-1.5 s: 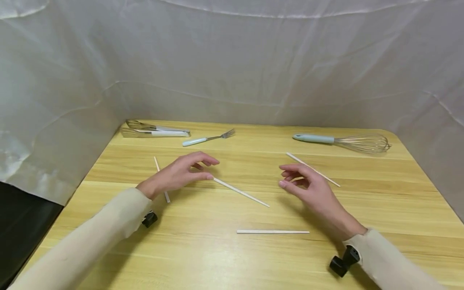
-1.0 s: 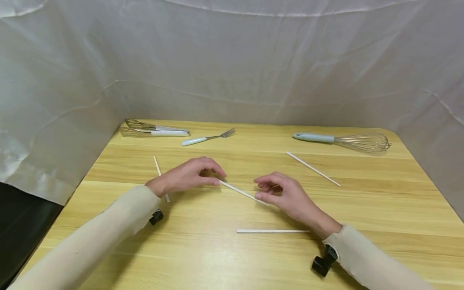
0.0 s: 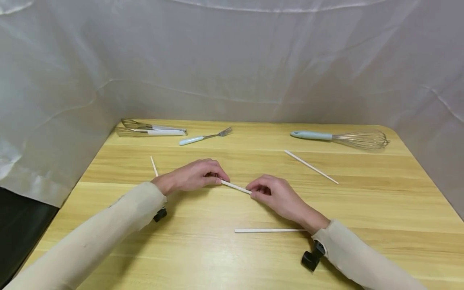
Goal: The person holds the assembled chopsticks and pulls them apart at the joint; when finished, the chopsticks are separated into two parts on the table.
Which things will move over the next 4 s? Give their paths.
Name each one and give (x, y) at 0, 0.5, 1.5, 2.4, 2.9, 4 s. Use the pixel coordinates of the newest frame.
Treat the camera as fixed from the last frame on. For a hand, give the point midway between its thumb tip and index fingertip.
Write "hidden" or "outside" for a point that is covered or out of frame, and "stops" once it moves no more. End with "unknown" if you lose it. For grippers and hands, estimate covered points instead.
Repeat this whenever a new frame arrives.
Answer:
white chopstick handle half: (226, 184) (227, 183) (231, 190) (238, 194) stops
white chopstick tip half: (254, 194) (256, 194) (269, 189) (271, 195) stops
left hand: (227, 183) (226, 182) (240, 191) (250, 196) stops
right hand: (250, 192) (251, 191) (260, 190) (259, 196) stops

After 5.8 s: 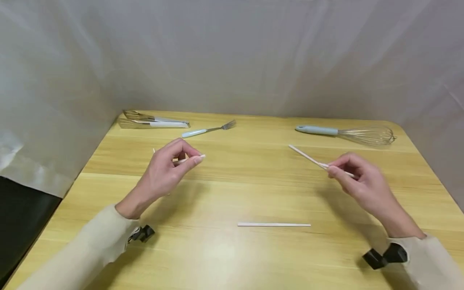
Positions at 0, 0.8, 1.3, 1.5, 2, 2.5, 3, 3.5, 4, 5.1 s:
white chopstick handle half: (189, 160) (200, 156) (206, 161) (206, 163) stops
white chopstick tip half: hidden (326, 185) (320, 188) (318, 189) stops
white chopstick handle half: (255, 224) (255, 224) (255, 224) (255, 224) (255, 224) (255, 224) (255, 224) (257, 226) (260, 199) (246, 188)
white chopstick tip half: (292, 225) (292, 225) (292, 225) (292, 225) (292, 225) (292, 225) (292, 225) (293, 223) (298, 203) (283, 187)
left hand: (205, 160) (212, 154) (218, 161) (218, 163) (218, 166) (219, 166) (219, 166) (218, 167) (221, 162) (246, 188)

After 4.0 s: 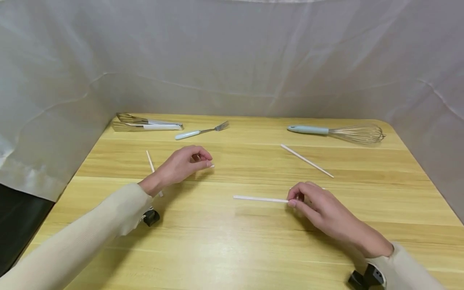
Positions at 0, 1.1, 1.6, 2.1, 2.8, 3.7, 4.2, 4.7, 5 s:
white chopstick handle half: (252, 198) (238, 188) (233, 185) (233, 186) (232, 190) (198, 169) (193, 168) (193, 171) (192, 172)
white chopstick tip half: (289, 201) (273, 186) (269, 185) (268, 186) (267, 190) (304, 185) (307, 192) (309, 199) (309, 200)
left hand: (213, 163) (236, 187) (239, 188) (241, 188) (238, 192) (208, 170) (202, 169) (199, 173) (198, 173)
right hand: (290, 202) (269, 187) (260, 186) (258, 189) (256, 193) (295, 186) (301, 192) (301, 201) (302, 201)

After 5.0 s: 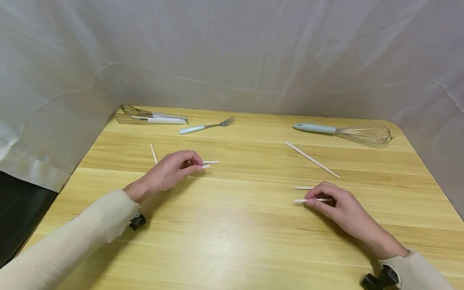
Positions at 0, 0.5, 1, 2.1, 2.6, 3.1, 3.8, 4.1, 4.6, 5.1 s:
white chopstick handle half: (161, 178) (161, 178) (161, 178) (161, 178) (161, 178) (161, 178) (162, 184) (174, 182) (190, 184) (205, 188)
white chopstick tip half: (154, 155) (154, 155) (154, 155) (154, 155) (154, 155) (154, 155) (153, 163) (155, 169) (164, 173) (178, 177)
left hand: (203, 169) (202, 169) (202, 170) (208, 169) (184, 155) (161, 151) (155, 161) (156, 169) (166, 175) (180, 179)

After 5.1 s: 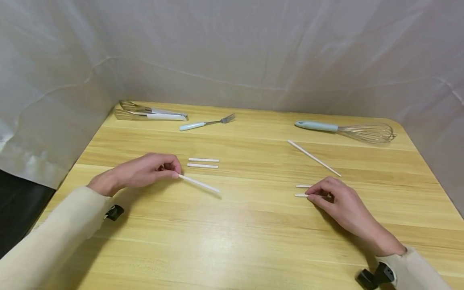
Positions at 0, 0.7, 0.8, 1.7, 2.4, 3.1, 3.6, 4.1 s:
white chopstick handle half: (205, 186) (230, 188) (239, 192) (279, 205) (285, 211) (283, 194) (277, 184) (270, 176)
white chopstick tip half: (178, 175) (201, 177) (209, 179) (248, 190) (254, 184) (328, 182) (324, 186) (316, 181)
left hand: (180, 177) (203, 179) (210, 181) (245, 190) (254, 186) (267, 195) (263, 186) (259, 178)
right hand: (308, 196) (311, 189) (309, 188) (280, 200) (279, 209) (282, 196) (291, 181) (301, 178)

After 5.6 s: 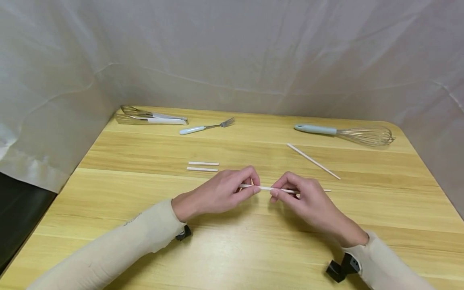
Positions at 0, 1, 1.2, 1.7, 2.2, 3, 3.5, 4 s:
white chopstick handle half: (253, 187) (203, 164) (199, 168) (200, 174) (201, 180) stops
white chopstick tip half: (284, 191) (324, 188) (332, 187) (320, 199) (317, 210) stops
left hand: (259, 189) (214, 169) (206, 170) (206, 176) (205, 182) (207, 179) (204, 179) (203, 178)

